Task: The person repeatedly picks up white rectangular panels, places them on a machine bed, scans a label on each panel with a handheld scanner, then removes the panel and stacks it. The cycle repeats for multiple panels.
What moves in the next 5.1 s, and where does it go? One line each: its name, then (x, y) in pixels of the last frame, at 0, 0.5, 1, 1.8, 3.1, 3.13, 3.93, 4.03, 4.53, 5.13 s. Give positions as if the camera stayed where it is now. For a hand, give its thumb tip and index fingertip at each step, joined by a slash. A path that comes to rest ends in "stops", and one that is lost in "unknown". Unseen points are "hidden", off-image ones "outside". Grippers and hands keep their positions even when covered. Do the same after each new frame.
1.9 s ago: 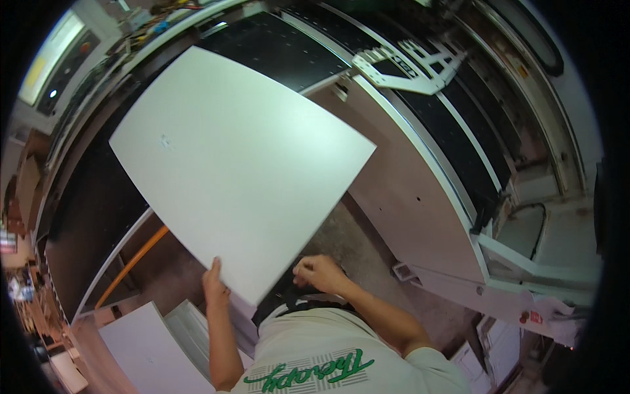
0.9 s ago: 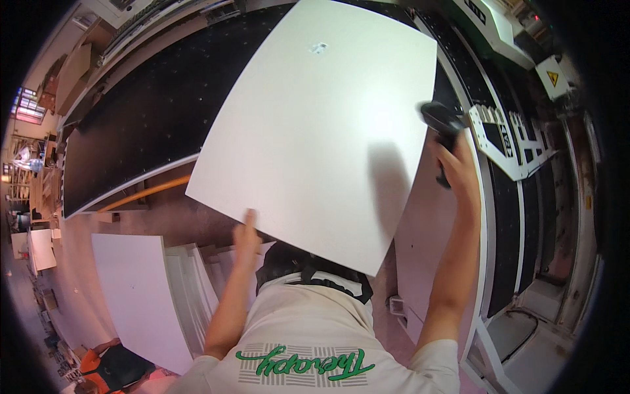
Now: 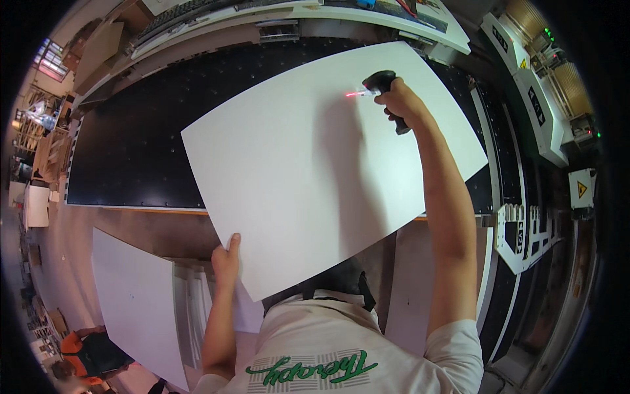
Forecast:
white rectangular panel with label: (330, 163) (330, 153) (325, 138) (352, 126) (419, 92) (416, 92) (357, 121) stops
large white squarish panel with label: (138, 300) (138, 300) (138, 300) (138, 300) (138, 300) (138, 300) (138, 300) (133, 315) (148, 341) (153, 351)
black handheld barcode scanner: (387, 93) (384, 83) (427, 176) (400, 196) (463, 152) (461, 153) (243, 270) (217, 282) (139, 313) (128, 346)
left hand: (237, 235)/(235, 247) (227, 227)/(219, 243) (205, 218)/(193, 219) (228, 233)/(204, 211) (309, 179)/(290, 154) (309, 178)/(290, 155) (182, 272)/(196, 271) (175, 291)/(188, 289) (197, 326)/(207, 328) (213, 343)/(222, 347)
right hand: (376, 96)/(387, 93) (372, 91)/(380, 89) (415, 185)/(408, 175) (380, 229)/(401, 194) (440, 184)/(464, 160) (440, 184)/(464, 161) (453, 180)/(467, 175) (443, 192)/(455, 185) (169, 281)/(169, 269) (144, 310)/(143, 301)

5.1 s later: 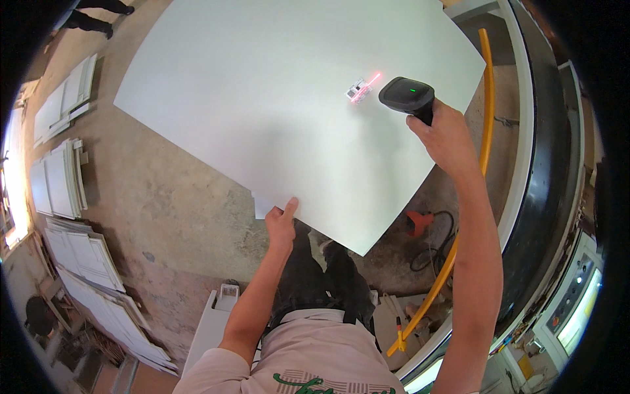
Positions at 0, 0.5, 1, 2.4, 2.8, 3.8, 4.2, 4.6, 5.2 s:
large white squarish panel with label: (295, 98) (323, 107) (396, 168) (426, 144) (521, 238) stops
black handheld barcode scanner: (411, 100) (412, 185) outside hidden hidden outside stops
yellow air blow gun with hose: (400, 339) (400, 339) (400, 339) (376, 370) (407, 377) outside outside stops
left hand: (293, 196)/(288, 212) (288, 194)/(286, 209) (312, 199)/(311, 194) (385, 206)/(369, 213) (508, 257)/(497, 255) (509, 255)/(503, 244) (510, 252)/(503, 240) stops
right hand: (414, 117)/(426, 118) (405, 202)/(417, 194) (348, 389)/(345, 389) (374, 361)/(377, 353) (395, 362)/(391, 357) (369, 385)/(369, 377) (371, 389)/(371, 381) stops

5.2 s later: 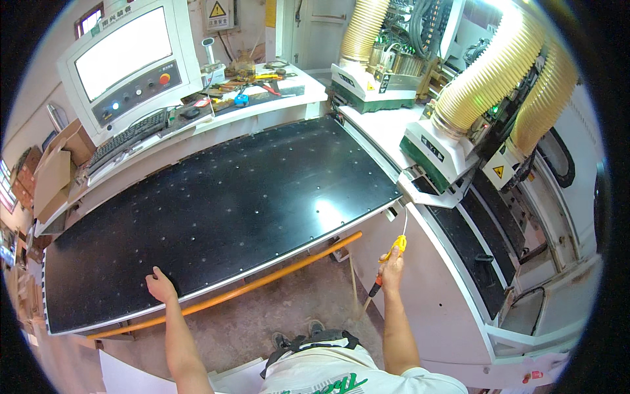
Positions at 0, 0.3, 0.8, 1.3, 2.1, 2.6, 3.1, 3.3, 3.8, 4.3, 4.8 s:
yellow air blow gun with hose: (398, 246) (397, 244) (398, 244) (399, 244) (279, 301) (274, 282) (299, 254) (316, 233) (381, 218) (355, 234) (418, 257)
right hand: (398, 247)/(390, 254) (397, 245)/(389, 251) (397, 246)/(389, 253) (398, 245)/(391, 253) (294, 295)/(298, 310) (292, 280)/(295, 298) (305, 262)/(310, 279) (317, 244)/(318, 260) (374, 230)/(374, 238) (349, 250)/(348, 262) (412, 263)/(400, 267)

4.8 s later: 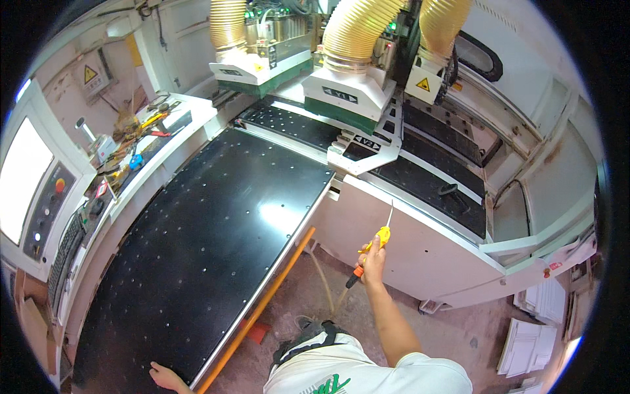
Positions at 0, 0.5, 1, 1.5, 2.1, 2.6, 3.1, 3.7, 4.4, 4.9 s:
white rectangular panel with label: (300, 94) (300, 94) (300, 94) (300, 94) (181, 236) (158, 299) (137, 392) outside outside outside
yellow air blow gun with hose: (380, 239) (322, 239) (343, 219) (294, 270) (294, 270) (294, 270) (294, 270) (294, 270) hidden hidden
left hand: (151, 362)/(156, 369) (155, 361)/(162, 366) (179, 338)/(182, 344) (184, 300)/(183, 311) (160, 338)/(163, 346) outside outside outside outside outside
right hand: (378, 237)/(367, 246) (326, 232)/(327, 238) (340, 215)/(334, 221) (326, 202)/(330, 198) (284, 176)/(293, 158) (290, 253)/(278, 225) (211, 359)/(189, 358) outside outside outside

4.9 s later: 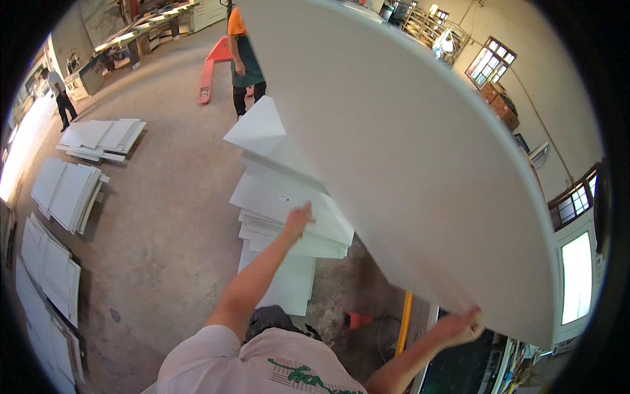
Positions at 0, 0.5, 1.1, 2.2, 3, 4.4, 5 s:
white rectangular panel with label: (467, 202) (467, 202) (467, 202) (467, 202) (467, 202) (457, 209) (407, 273)
large white squarish panel with label: (413, 167) (469, 234) (426, 351) outside outside outside outside
left hand: (308, 200)/(311, 210) (314, 200)/(321, 215) (357, 238)/(349, 248) (404, 328)/(390, 332) (397, 360)/(382, 363) (432, 268)/(429, 255) (328, 268)/(321, 267)
right hand: (478, 307)/(475, 306) outside outside outside outside (416, 353)/(427, 353) (435, 343)/(439, 348)

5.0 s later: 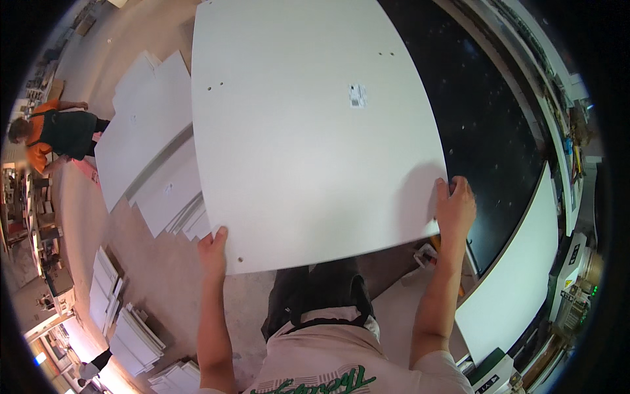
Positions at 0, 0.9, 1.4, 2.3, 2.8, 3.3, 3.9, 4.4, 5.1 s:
white rectangular panel with label: (310, 133) (159, 319) (130, 327) (126, 351) (122, 341) (122, 341) hidden hidden hidden
left hand: (222, 229)/(225, 227) (175, 378)/(182, 375) (157, 373)/(164, 372) (149, 373)/(153, 373) (152, 357)/(157, 360) (143, 325)/(146, 327) (129, 256)/(131, 261) (119, 202)/(128, 207) (120, 208)/(126, 217)
right hand: (442, 181)/(454, 180) (205, 291)/(222, 278) (112, 292)/(120, 286) (110, 327)/(112, 326) (123, 332)/(122, 329) (159, 303)/(163, 300) (196, 333)/(200, 333) (171, 280)/(175, 279) (163, 259)/(168, 259)

